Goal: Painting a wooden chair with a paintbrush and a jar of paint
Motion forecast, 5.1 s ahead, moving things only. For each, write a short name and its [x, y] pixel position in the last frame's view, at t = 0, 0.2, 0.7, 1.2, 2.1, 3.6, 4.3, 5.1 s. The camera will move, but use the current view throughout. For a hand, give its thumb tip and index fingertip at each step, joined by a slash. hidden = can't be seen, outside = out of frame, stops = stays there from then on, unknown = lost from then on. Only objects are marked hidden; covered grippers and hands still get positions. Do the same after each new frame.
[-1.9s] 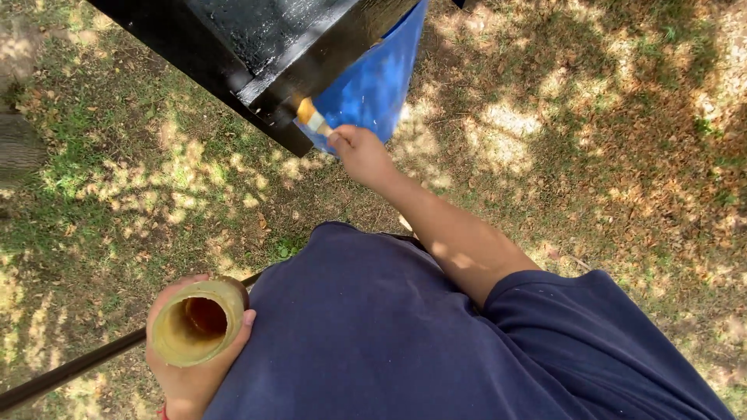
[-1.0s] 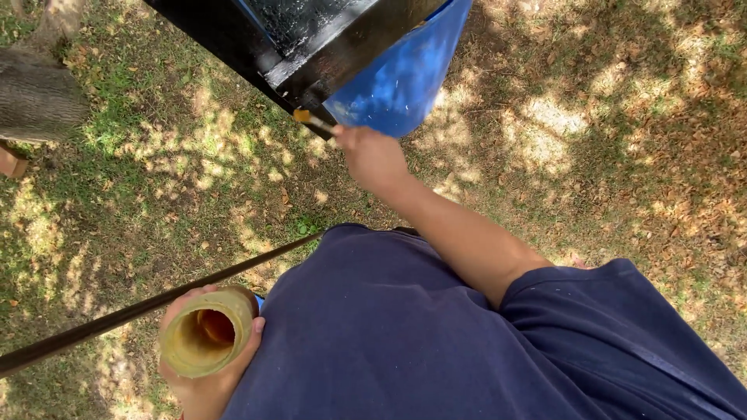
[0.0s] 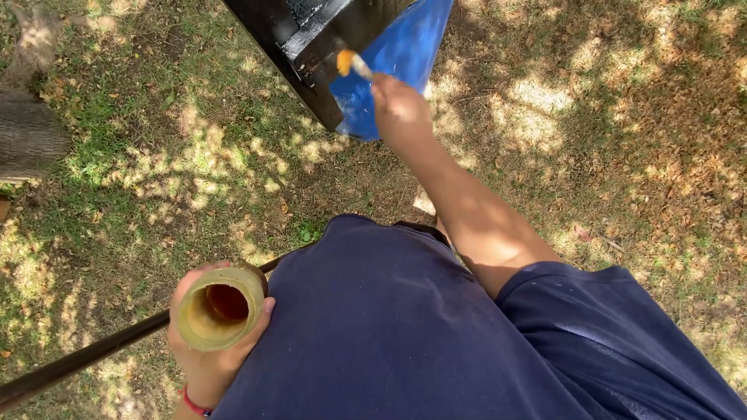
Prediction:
wooden-handled paintbrush: [365, 73] [418, 36] [433, 20] [336, 105] [340, 92] [336, 81] [378, 26] outside
glass jar of amber paint: [223, 306] [218, 309] [220, 309] [217, 304] [204, 301] [213, 283] [239, 267] [296, 257]
left hand: [270, 303]/[219, 268] [268, 303]/[221, 273] [269, 304]/[221, 276] [264, 298]/[214, 267] [251, 299]/[205, 269] [260, 283]/[213, 252] [289, 264]/[236, 231] [342, 253]/[297, 231]
right hand: [382, 90]/[371, 87] [418, 62]/[413, 59] [434, 44]/[429, 50] [352, 123]/[346, 113] [354, 109]/[355, 108] [368, 96]/[363, 108] [399, 33]/[399, 59] outside

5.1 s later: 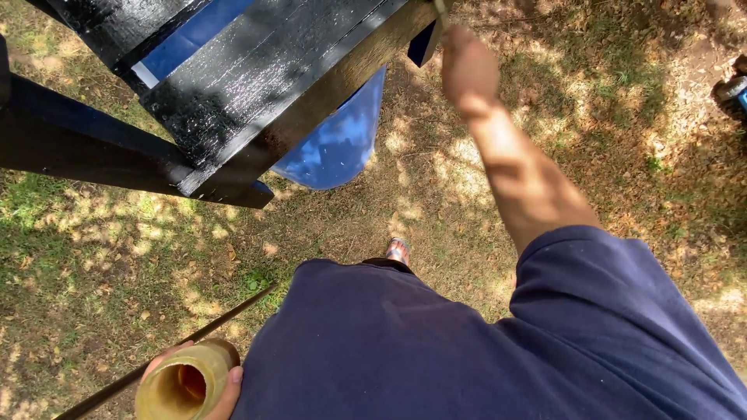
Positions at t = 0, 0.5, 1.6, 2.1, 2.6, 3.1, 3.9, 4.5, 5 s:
wooden-handled paintbrush: [442, 14] [400, 56] [488, 14] [337, 115] [409, 87] [238, 234] [258, 209] [306, 173] [358, 123]
glass jar of amber paint: [187, 381] [233, 358] [261, 379] [218, 405] outside outside outside outside [185, 390]
left hand: [237, 370]/[192, 351] [278, 348]/[230, 325] [305, 364]/[249, 346] [269, 382]/[212, 368] [237, 410]/[183, 389] outside/[129, 411] outside/[114, 407] [203, 404]/[137, 387] [235, 371]/[173, 351]
right hand: [454, 40]/[443, 46] [415, 71]/[411, 79] [489, 21]/[481, 31] [346, 133]/[345, 139] [407, 102]/[403, 114] [256, 242]/[260, 240] [270, 214]/[260, 221] [310, 177]/[300, 180] [359, 134]/[352, 135]

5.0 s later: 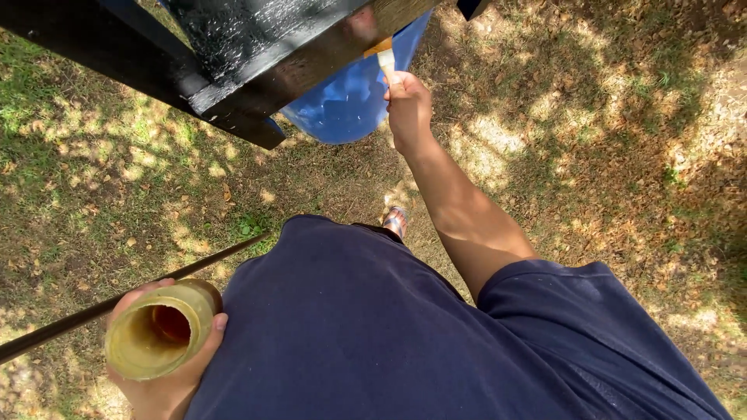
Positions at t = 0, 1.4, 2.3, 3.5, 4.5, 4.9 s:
wooden-handled paintbrush: [389, 70] outside [443, 18] [259, 147] [295, 127] [392, 55]
glass jar of amber paint: [163, 329] [319, 262] [222, 321] [89, 391] [96, 374] [161, 336]
left hand: [220, 317]/[154, 286] [363, 260]/[305, 224] [275, 308]/[220, 284] [153, 371]/[77, 353] [159, 353]/[93, 331] [219, 319]/[157, 296]
right hand: [387, 83]/[378, 83] outside [436, 27]/[436, 25] [259, 161]/[254, 153] [293, 134]/[296, 135] [384, 63]/[387, 60]

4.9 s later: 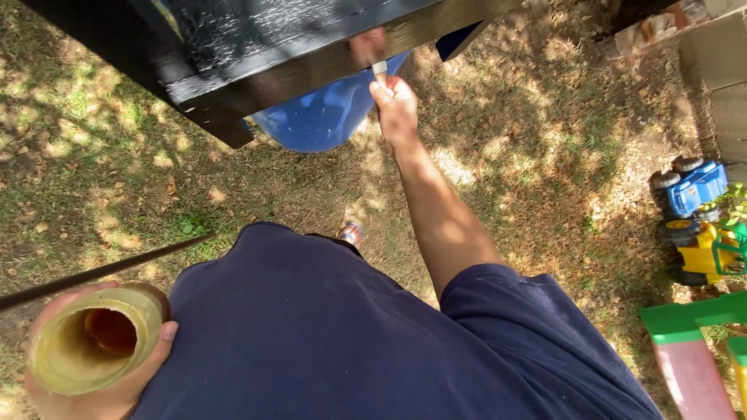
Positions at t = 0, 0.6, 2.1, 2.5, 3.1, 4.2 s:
wooden-handled paintbrush: [382, 79] [495, 39] hidden outside outside outside
glass jar of amber paint: [99, 338] [261, 270] outside outside outside outside
left hand: [172, 322]/[101, 291] [310, 264]/[255, 233] outside outside outside outside
right hand: [373, 85]/[375, 83] [486, 45]/[485, 49] unknown

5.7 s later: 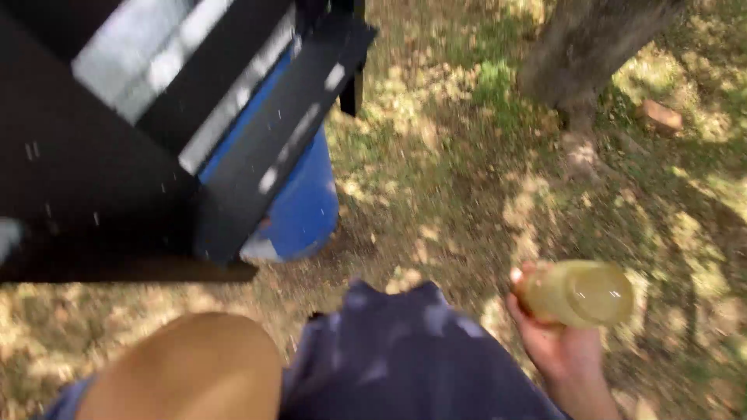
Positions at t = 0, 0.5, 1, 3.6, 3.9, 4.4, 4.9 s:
wooden-handled paintbrush: hidden [570, 161] [524, 47] [469, 180] [420, 178] [401, 175] [385, 172]
glass jar of amber paint: [574, 294] [563, 192] [518, 84] [277, 181] [278, 177] [284, 180] [286, 177]
right hand: [574, 281]/[544, 275] [560, 170]/[536, 169] [511, 68]/[490, 87] [560, 181]/[518, 152] [447, 208]/[424, 160] unknown

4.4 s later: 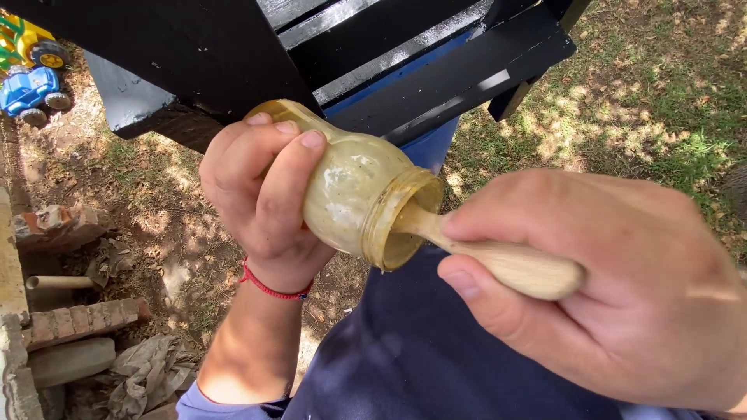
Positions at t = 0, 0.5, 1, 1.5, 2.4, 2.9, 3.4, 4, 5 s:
wooden-handled paintbrush: [454, 249] [444, 233] [535, 205] outside outside outside outside outside outside
glass jar of amber paint: [350, 187] [357, 182] [416, 155] [503, 109] [480, 105] [441, 113] [442, 113] [439, 125] [436, 133]
left hand: [337, 164]/[313, 136] [351, 169]/[323, 136] [416, 144]/[398, 107] [511, 103]/[493, 51] [504, 126]/[464, 56] [468, 132]/[424, 63] [465, 133]/[426, 68] [463, 143]/[426, 78] [464, 151]/[424, 92]

